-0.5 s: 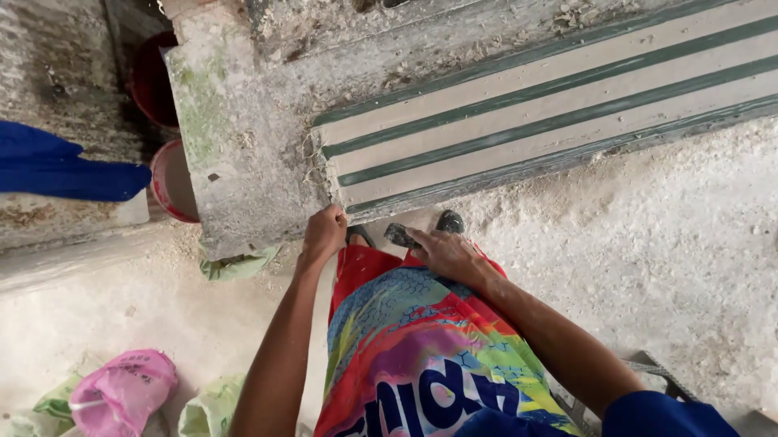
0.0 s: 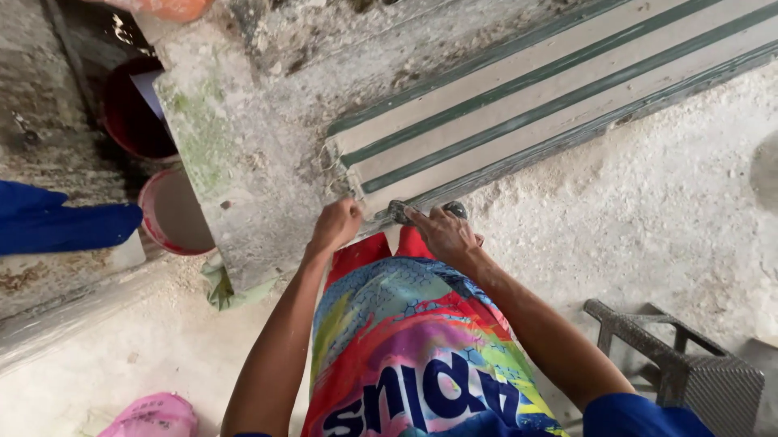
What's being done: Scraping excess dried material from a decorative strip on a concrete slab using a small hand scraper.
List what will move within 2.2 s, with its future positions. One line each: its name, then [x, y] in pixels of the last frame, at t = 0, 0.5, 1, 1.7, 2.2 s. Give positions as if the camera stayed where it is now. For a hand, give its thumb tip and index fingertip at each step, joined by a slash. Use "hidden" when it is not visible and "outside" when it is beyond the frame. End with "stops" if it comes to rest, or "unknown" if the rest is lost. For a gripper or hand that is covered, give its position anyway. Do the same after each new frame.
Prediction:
small dark hand scraper: [399, 211] [377, 224] [372, 224] [366, 223] [360, 227]
left hand: [358, 214]/[358, 216] [395, 193]/[391, 179] [391, 201]/[394, 178] stops
right hand: [418, 226]/[407, 210] [391, 246]/[385, 232] [385, 246]/[377, 228] [368, 251]/[369, 228] [362, 251]/[363, 223]

